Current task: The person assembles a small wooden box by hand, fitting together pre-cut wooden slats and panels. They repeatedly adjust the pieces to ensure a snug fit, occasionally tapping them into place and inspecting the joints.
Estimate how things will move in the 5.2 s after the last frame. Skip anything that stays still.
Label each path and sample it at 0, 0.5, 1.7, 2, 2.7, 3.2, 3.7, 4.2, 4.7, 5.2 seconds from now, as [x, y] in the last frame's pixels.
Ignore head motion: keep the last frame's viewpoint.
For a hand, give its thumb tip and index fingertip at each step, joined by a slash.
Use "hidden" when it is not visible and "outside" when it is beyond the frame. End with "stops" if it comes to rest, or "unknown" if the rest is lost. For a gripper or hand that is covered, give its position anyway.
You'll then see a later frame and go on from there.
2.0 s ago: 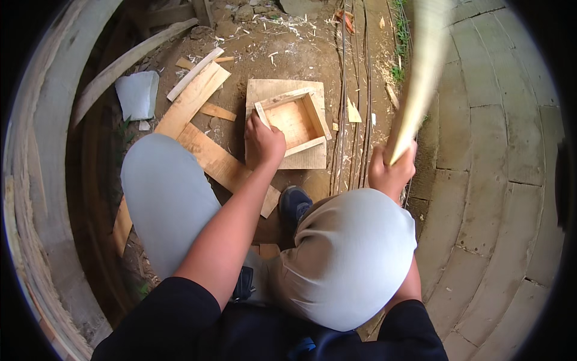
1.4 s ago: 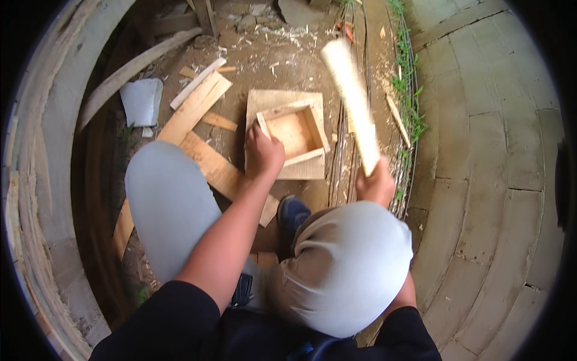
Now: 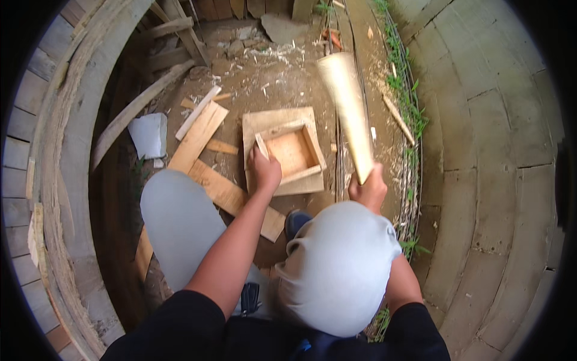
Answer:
small wooden box: [290, 152] [292, 158] [279, 153] [278, 150] [271, 139] [258, 121] [267, 139] [263, 150] [263, 133] [255, 139]
long pale wooden stick: [350, 120] [346, 124] [369, 163] [351, 164] [348, 157] [301, 129] [308, 176] stops
left hand: [269, 156]/[257, 142] [271, 160]/[258, 144] [261, 146]/[263, 130] [272, 142]/[261, 121] [273, 147]/[270, 142] [259, 145]/[256, 132] [272, 169]/[272, 154] [265, 163]/[255, 141] [269, 146]/[258, 123] [269, 159]/[266, 139]
right hand: [356, 174]/[366, 168] [363, 174]/[370, 168] [363, 207]/[370, 202] [344, 206]/[352, 201] [340, 197]/[350, 193] [311, 166]/[320, 152] [320, 137]/[311, 117] [306, 150]/[301, 113] [278, 134]/[279, 101] [269, 139]/[264, 112]

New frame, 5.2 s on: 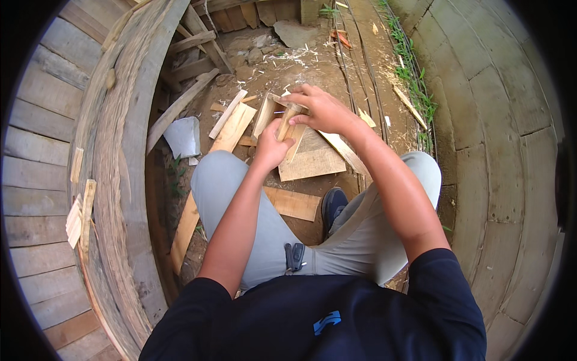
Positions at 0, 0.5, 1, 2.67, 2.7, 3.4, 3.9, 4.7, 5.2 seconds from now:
small wooden box: [280, 125] [283, 131] [282, 123] [287, 150] [290, 150] [277, 110] [282, 123] [288, 104] [313, 100]
long pale wooden stick: [334, 140] [334, 140] [334, 140] [334, 140] [334, 140] [334, 140] [334, 140] [329, 116] [357, 116]
left hand: [294, 140]/[290, 124] [295, 155]/[291, 137] [305, 152]/[285, 135] [310, 155]/[292, 147] [310, 153]/[292, 146] [303, 133]/[286, 124] [290, 120]/[282, 116] [295, 110]/[289, 104] [327, 111]/[317, 102]
right hand: [293, 122]/[286, 101] [297, 139]/[292, 129] [295, 139]/[287, 129] [300, 127]/[306, 119] [300, 121]/[306, 113] [293, 96]/[302, 97] [295, 98]/[296, 98] [351, 143]/[357, 141] [354, 156]/[366, 153]

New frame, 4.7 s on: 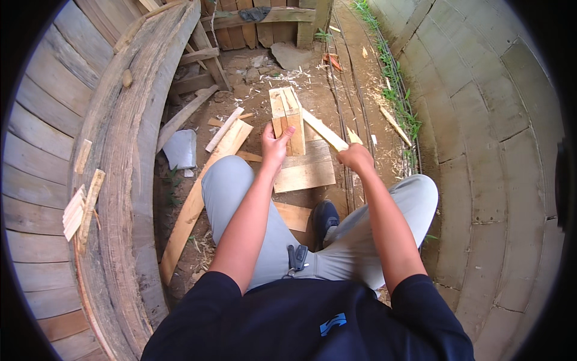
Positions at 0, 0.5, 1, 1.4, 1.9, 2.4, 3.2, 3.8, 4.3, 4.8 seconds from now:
small wooden box: [288, 119] [309, 117] [308, 127] [310, 130] [307, 128] [305, 134] [303, 134] [312, 146] [300, 133] [292, 127]
long pale wooden stick: [324, 131] [350, 127] [343, 147] [350, 140] [348, 151] [351, 163] [340, 157] [350, 179] [348, 156] [329, 145]
left hand: [293, 124]/[288, 119] [321, 127]/[312, 119] [323, 149]/[314, 143] [307, 160]/[296, 146] [305, 116]/[299, 99] [302, 150]/[278, 119] [300, 151]/[286, 123] [298, 166]/[298, 138] [295, 152]/[283, 129] [292, 147]/[272, 128]
right hand: [342, 157]/[347, 156] [346, 165]/[356, 162] [341, 195]/[350, 180] [353, 182]/[357, 173] [349, 186]/[351, 185] [347, 183]/[349, 183] [344, 190]/[352, 182] [347, 200]/[350, 198] [348, 189]/[352, 187] [332, 175]/[340, 170]

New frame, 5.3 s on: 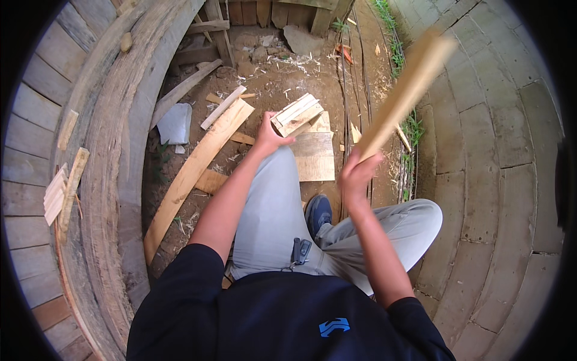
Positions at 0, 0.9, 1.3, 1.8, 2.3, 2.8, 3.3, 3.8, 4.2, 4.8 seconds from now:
small wooden box: [297, 116] [295, 117] [293, 116] [293, 115] [296, 113] [314, 119] [302, 127] [299, 135] [314, 156] [316, 197]
long pale wooden stick: [398, 104] [360, 71] [360, 66] [373, 92] [387, 151] [367, 144] [343, 155] [337, 150] stops
left hand: [294, 139]/[276, 115] [287, 140]/[271, 119] [285, 141]/[269, 119] [289, 136]/[271, 111] [300, 126]/[287, 96] [309, 140]/[305, 104] [296, 139]/[272, 110] [272, 136]/[269, 118] [300, 143]/[299, 148] [311, 170]/[312, 179]
right hand: [356, 149]/[367, 146] [340, 132]/[346, 135] [349, 122]/[355, 127] [354, 141]/[360, 147] [360, 153]/[355, 157] [342, 161]/[344, 166] [324, 164]/[332, 168] [345, 147]/[343, 148] [332, 144]/[341, 128] [326, 183]/[329, 166]

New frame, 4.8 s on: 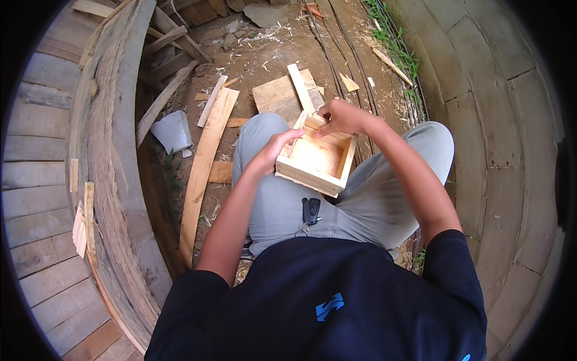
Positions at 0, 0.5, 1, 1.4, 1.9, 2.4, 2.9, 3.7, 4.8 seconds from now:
small wooden box: [317, 155] [318, 164] [316, 165] [316, 164] [316, 163] [320, 159] [336, 189] stops
left hand: [300, 129]/[308, 138] [306, 133]/[309, 146] [303, 132]/[308, 147] [305, 132]/[307, 147] [302, 132]/[306, 146] [298, 125]/[307, 138] [330, 173]/[339, 146] [322, 168]/[337, 147] [324, 168]/[337, 150]
right hand: [322, 138]/[323, 121] [324, 144]/[329, 128] [322, 144]/[328, 127] [324, 143]/[328, 126] [322, 141]/[326, 123] [323, 134]/[328, 119] [350, 162]/[339, 151] [337, 160]/[336, 149] [338, 161]/[336, 150]

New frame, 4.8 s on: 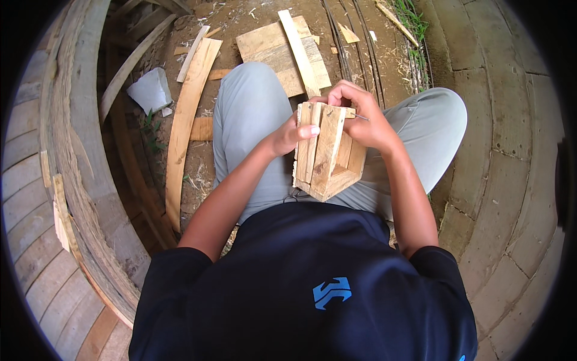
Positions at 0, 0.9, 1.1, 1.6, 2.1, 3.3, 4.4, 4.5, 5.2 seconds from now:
small wooden box: [329, 150] [330, 144] [342, 143] [354, 152] [356, 152] [360, 148] [350, 143] [338, 139] [325, 111]
left hand: [319, 129]/[333, 106] [311, 99]/[337, 104] [330, 100]/[351, 103] [341, 108]/[344, 111] [342, 106]/[345, 111] [344, 103]/[343, 107] [323, 93]/[345, 107] [316, 92]/[344, 103] [315, 147]/[303, 94]
right hand: [335, 120]/[332, 107] [338, 110]/[335, 98] [351, 110]/[346, 100] [358, 116]/[355, 105] [357, 114]/[356, 105] [359, 105]/[360, 101] [353, 108]/[351, 98] [348, 107]/[345, 96] [338, 117]/[336, 71]

